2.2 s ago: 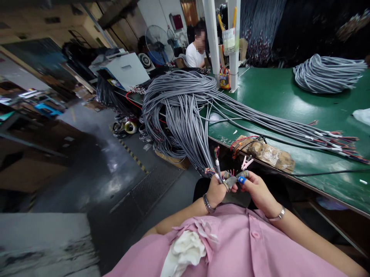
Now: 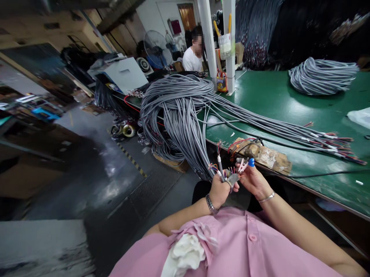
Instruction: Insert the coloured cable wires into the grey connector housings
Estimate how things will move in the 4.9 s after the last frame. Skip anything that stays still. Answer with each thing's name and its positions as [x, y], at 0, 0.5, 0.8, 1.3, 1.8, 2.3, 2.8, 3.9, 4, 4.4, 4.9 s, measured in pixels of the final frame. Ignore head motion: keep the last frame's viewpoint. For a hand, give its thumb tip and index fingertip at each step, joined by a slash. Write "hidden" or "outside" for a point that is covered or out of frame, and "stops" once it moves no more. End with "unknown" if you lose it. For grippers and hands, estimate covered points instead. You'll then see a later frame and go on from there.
bunch of grey cables with coloured wire ends: [220, 171] [220, 171] [217, 173] [219, 172] [220, 173] [220, 172] [217, 171] [227, 173] [226, 171] [228, 171] [225, 174]

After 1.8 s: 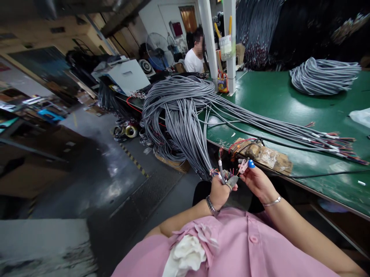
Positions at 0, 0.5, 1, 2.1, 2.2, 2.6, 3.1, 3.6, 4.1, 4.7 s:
bunch of grey cables with coloured wire ends: [220, 173] [221, 172] [217, 171] [227, 173] [227, 171] [229, 171] [225, 174] [224, 184] [209, 178] [227, 172]
grey connector housing: [232, 182] [233, 181] [229, 178] [234, 179] [234, 177] [236, 179] [234, 184] [230, 192] [225, 184] [237, 177]
left hand: [238, 176]/[235, 184] [238, 177]/[235, 183] [234, 173]/[232, 179] [238, 176]/[235, 179] [238, 174]/[235, 177] [240, 176]/[236, 178] [240, 179]/[235, 181] [238, 189]/[234, 192] [230, 180]/[230, 186] [241, 175]/[239, 180]
right hand: [249, 162]/[243, 163] [251, 162]/[243, 164] [249, 163]/[243, 167] [249, 163]/[244, 165] [249, 163]/[244, 165] [249, 163]/[243, 164] [248, 168]/[241, 171] [235, 184]/[235, 184] [248, 170]/[244, 173] [251, 160]/[243, 163]

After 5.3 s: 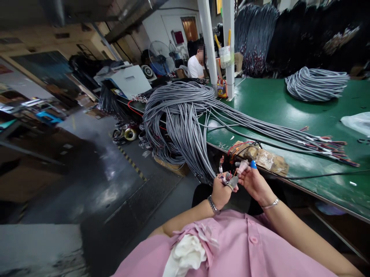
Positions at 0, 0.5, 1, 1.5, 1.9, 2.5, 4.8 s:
bunch of grey cables with coloured wire ends: [221, 174] [220, 172] [223, 171] [216, 171] [221, 171] [217, 178] [187, 182]
grey connector housing: [233, 182] [235, 181] [236, 181] [232, 179] [234, 178] [231, 186] [196, 191]
left hand: [237, 178]/[236, 184] [240, 177]/[238, 184] [241, 178]/[239, 185] [236, 175]/[236, 182] [239, 174]/[238, 181] [238, 183]/[236, 183] [199, 190]/[206, 193]
right hand: [251, 162]/[240, 166] [249, 163]/[242, 166] [250, 162]/[241, 164] [248, 163]/[241, 165] [247, 162]/[240, 164] [253, 165]/[247, 169] unknown

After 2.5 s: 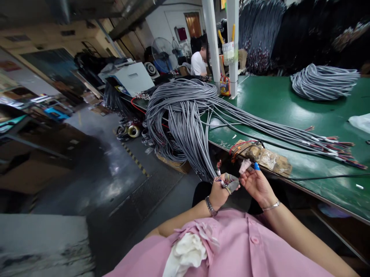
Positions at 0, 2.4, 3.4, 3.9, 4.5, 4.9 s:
bunch of grey cables with coloured wire ends: [219, 177] [188, 180] [221, 182] [215, 175] [219, 179] [217, 178]
grey connector housing: [232, 185] [197, 190] [229, 192] [224, 185] [225, 189] [226, 188]
left hand: [239, 183]/[237, 182] [200, 189]/[207, 191] [236, 190]/[232, 191] [229, 180]/[228, 190] [232, 185]/[230, 191] [231, 184]/[230, 193]

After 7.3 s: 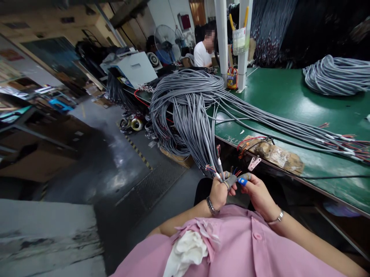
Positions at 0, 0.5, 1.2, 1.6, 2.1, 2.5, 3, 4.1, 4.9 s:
bunch of grey cables with coloured wire ends: [220, 172] [223, 172] [232, 166] [236, 164] [236, 167] [234, 165] [234, 166] stops
grey connector housing: [231, 181] [232, 182] [242, 180] [246, 176] [245, 182] [245, 178] stops
left hand: [235, 176]/[235, 184] [237, 177]/[236, 185] [249, 178]/[245, 183] [252, 175]/[249, 179] [252, 180]/[246, 184] [251, 176]/[246, 181] [250, 177]/[246, 183] [251, 175]/[248, 183] [251, 173]/[247, 180]
right hand: [240, 181]/[242, 183] [241, 177]/[242, 179] [262, 159]/[252, 166] stops

